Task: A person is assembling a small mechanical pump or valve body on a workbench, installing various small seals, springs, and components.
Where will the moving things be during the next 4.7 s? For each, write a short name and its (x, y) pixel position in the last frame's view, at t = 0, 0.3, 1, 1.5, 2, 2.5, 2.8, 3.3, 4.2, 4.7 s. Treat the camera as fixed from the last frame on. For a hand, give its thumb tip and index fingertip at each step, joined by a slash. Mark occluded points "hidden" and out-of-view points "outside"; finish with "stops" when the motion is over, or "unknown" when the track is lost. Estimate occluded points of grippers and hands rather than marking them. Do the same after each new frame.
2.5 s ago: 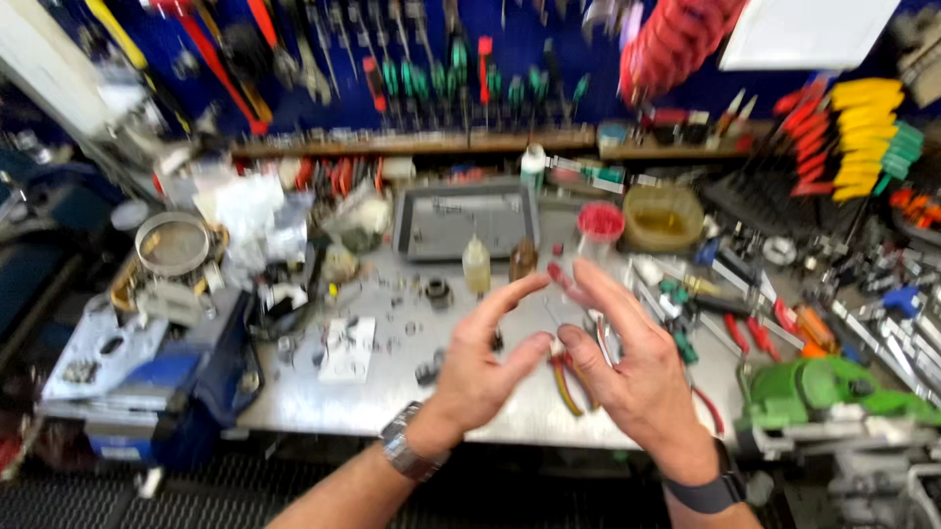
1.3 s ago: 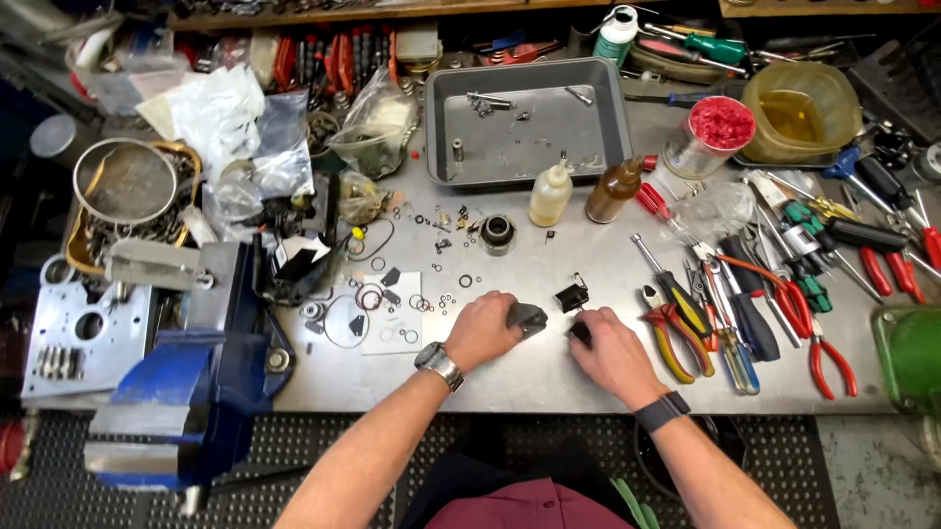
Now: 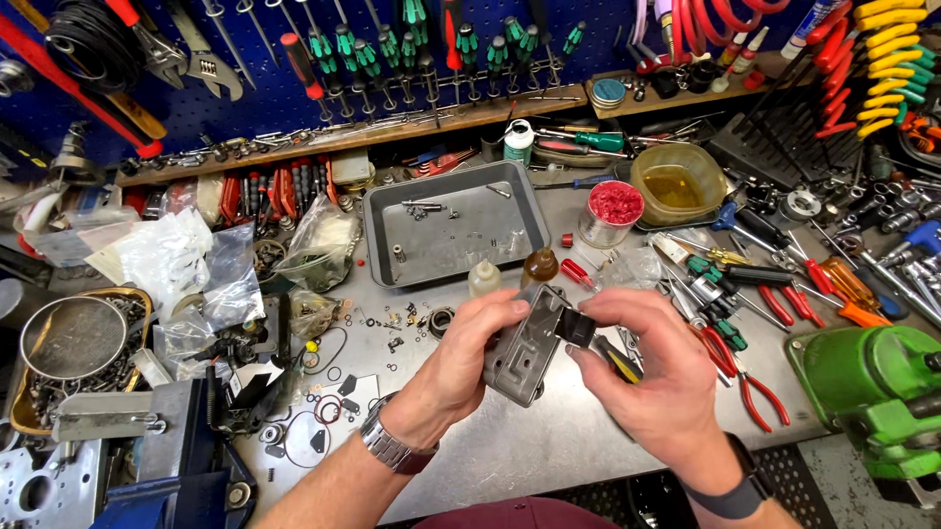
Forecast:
grey metal pump housing: (525, 347) (526, 349) (545, 336) (542, 348) (538, 358) (542, 338) (541, 342) (538, 340) (528, 332) (523, 326)
black solenoid with terminal studs: (575, 328) (580, 341) (592, 321) (568, 342) (561, 332) (571, 320) (575, 326) (561, 330) (555, 324) (549, 314)
left hand: (531, 307)/(539, 323) (532, 305)/(546, 320) (542, 330)/(555, 298) (558, 379)/(547, 295) (550, 369)/(559, 304) (537, 387)/(549, 281) (529, 374)/(550, 293) (535, 385)/(546, 291) (512, 355)/(542, 282) (502, 350)/(542, 277)
right hand: (577, 344)/(592, 313) (596, 350)/(598, 326) (594, 343)/(609, 312) (574, 353)/(591, 329) (563, 350)/(575, 314) (563, 335)/(585, 334) (569, 341)/(590, 335) (564, 349)/(573, 325) (563, 344)/(569, 319) (568, 320)/(577, 321)

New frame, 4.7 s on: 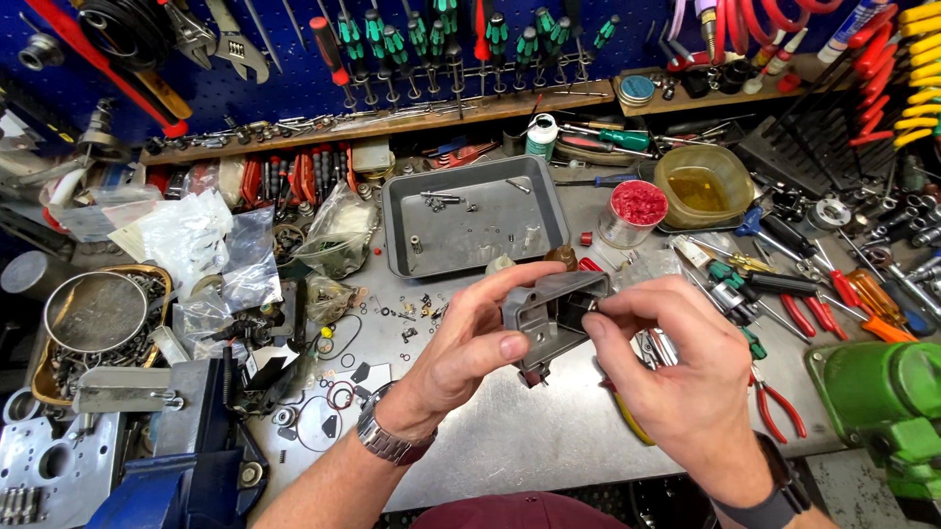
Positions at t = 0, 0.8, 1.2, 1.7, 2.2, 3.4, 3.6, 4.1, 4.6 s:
grey metal pump housing: (550, 320) (544, 318) (545, 316) (523, 347) (524, 358) (365, 469) (272, 497) (252, 433) (248, 428)
black solenoid with terminal studs: (576, 310) (567, 308) (558, 303) (533, 321) (536, 333) (358, 448) (261, 477) (246, 415) (245, 409)
left hand: (530, 344)/(570, 272) (526, 345)/(558, 269) (511, 349)/(549, 267) (541, 332)/(553, 302) (528, 323)/(545, 318) (355, 449)/(370, 435) (252, 477)/(276, 455) (232, 413)/(257, 400) (230, 409)/(255, 397)
right hand: (595, 317)/(605, 318) (578, 317)/(583, 289) (587, 340)/(588, 332) (566, 347)/(558, 337) (562, 361)/(578, 359) (472, 411)/(471, 407) (437, 396)/(429, 396) (434, 398)/(428, 386) (375, 410)/(370, 402)

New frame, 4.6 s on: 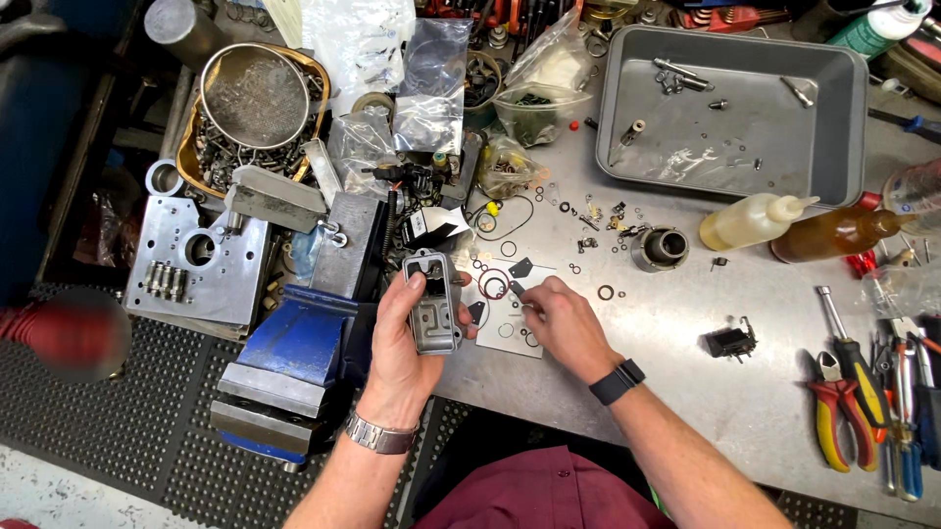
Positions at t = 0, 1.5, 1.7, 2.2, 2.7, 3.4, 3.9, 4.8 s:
grey metal pump housing: (431, 303) (549, 334) (533, 316) (512, 275) (525, 256) (549, 256) (565, 265) (537, 270)
black solenoid with terminal studs: (431, 281) (553, 313) (536, 294) (513, 256) (526, 237) (551, 232) (568, 241) (537, 246)
left hand: (419, 277)/(439, 269) (546, 310)/(547, 295) (534, 292)/(539, 284) (506, 251)/(517, 254) (519, 231)/(529, 235) (545, 223)/(576, 229) (559, 229)/(592, 232) (533, 238)/(554, 240)
right hand: (527, 313)/(521, 301) (580, 320)/(580, 318) (579, 301)/(570, 289) (581, 244)/(591, 237) (583, 249)/(586, 251) (607, 241)/(603, 244) (622, 254)/(624, 250) (672, 281)/(692, 247)

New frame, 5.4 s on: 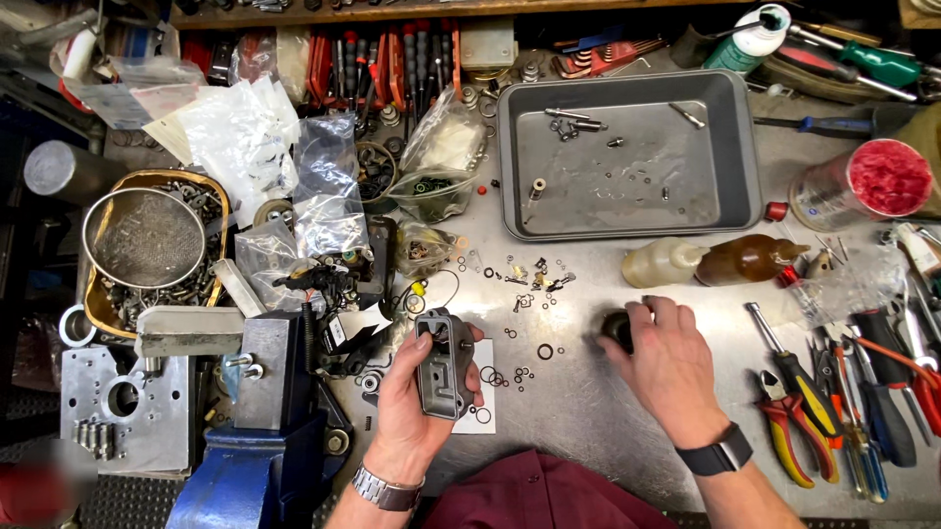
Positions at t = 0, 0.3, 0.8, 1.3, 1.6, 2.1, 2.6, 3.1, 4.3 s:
grey metal pump housing: (443, 364) (452, 352) (456, 336) (469, 348) (472, 375) (478, 372) (462, 353) (469, 342) (557, 409)
black solenoid with terminal studs: (440, 341) (449, 330) (453, 315) (468, 326) (472, 353) (480, 351) (463, 333) (470, 319) (563, 382)
small metal nut: hidden hidden hidden hidden hidden hidden hidden (534, 274) (597, 384)
left hand: (428, 337)/(459, 334) (439, 328)/(463, 327) (443, 310)/(471, 305) (456, 321)/(479, 315) (462, 351)/(477, 338) (470, 353)/(476, 331) (456, 329)/(466, 323) (461, 314)/(471, 313) (554, 383)/(556, 353)
right hand: (604, 339)/(632, 311) (563, 265)/(567, 272) (551, 278)/(557, 282) (506, 337)/(503, 335) (511, 360)/(511, 369) (514, 363)/(511, 355) (568, 268)/(568, 271) (545, 288)/(545, 289) (602, 400)/(605, 388)

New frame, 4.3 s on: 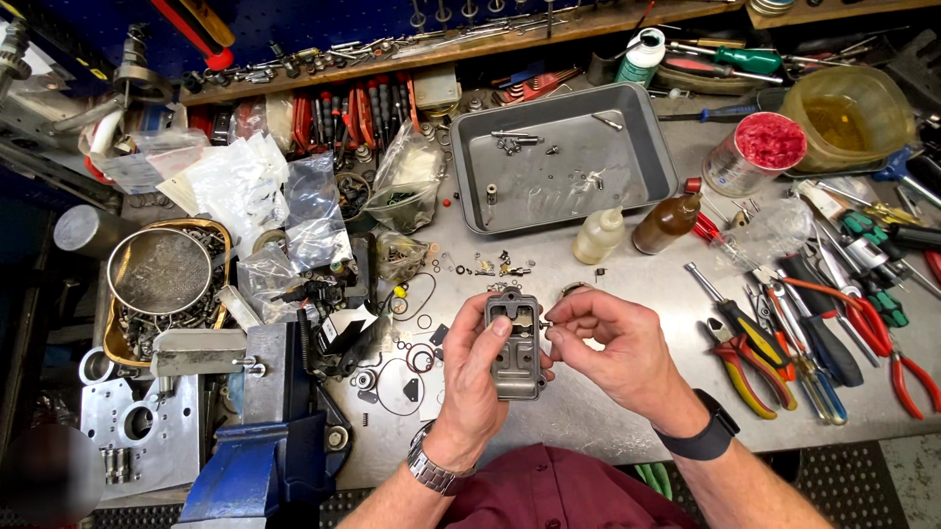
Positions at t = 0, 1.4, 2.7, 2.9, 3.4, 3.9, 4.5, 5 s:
grey metal pump housing: (513, 345) (553, 358) (583, 349) (588, 356) (576, 339) (587, 325) (574, 320) (569, 306)
black solenoid with terminal studs: (515, 322) (555, 334) (588, 322) (596, 328) (580, 312) (589, 300) (567, 297) (558, 285)
small metal nut: (545, 323) (587, 327) (627, 331) (629, 337) (620, 323) hidden hidden hidden
left hand: (505, 319)/(508, 303) (551, 330)/(563, 316) (580, 315)/(594, 310) (590, 321)/(599, 324) (575, 306)/(595, 308) (589, 289)/(613, 292) (561, 290)/(574, 286) (554, 285)/(568, 272)
right hand: (552, 336)/(552, 325) (593, 337)/(594, 367) (631, 335)/(641, 329) (632, 346)/(661, 356) (670, 504)/(696, 528) unknown

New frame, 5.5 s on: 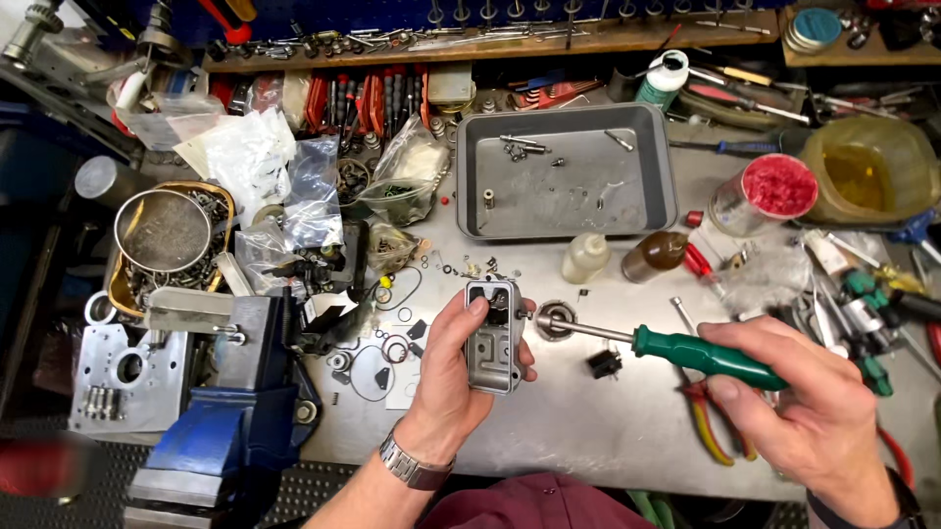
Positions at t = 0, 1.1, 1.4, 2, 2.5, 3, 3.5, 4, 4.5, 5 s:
grey metal pump housing: (493, 335) (508, 383) (515, 373) (520, 376) (517, 370) stops
black solenoid with terminal studs: (494, 310) (521, 357) (526, 347) (527, 351) (524, 346) stops
green-handled nut driver: (669, 348) (652, 435) (658, 427) (676, 391) (677, 384) (692, 394) (684, 396) (672, 384) (663, 376) (674, 374)
left hand: (485, 301)/(512, 304) (509, 356)/(518, 339) (516, 341)/(510, 345) (525, 340)/(535, 346) (519, 337)/(528, 341) (520, 336)/(531, 340) (518, 337)/(533, 334) (524, 336)/(521, 345) (524, 335)/(526, 340) (527, 335)/(529, 338)
right hand: (713, 373)/(714, 327) (671, 438)/(645, 473) (693, 417)/(675, 469) (711, 415)/(717, 342) (703, 409)/(712, 333) (710, 416)/(728, 343) (710, 406)/(724, 358) (761, 368)/(722, 355) (752, 365)/(709, 345) (732, 380)/(714, 331)

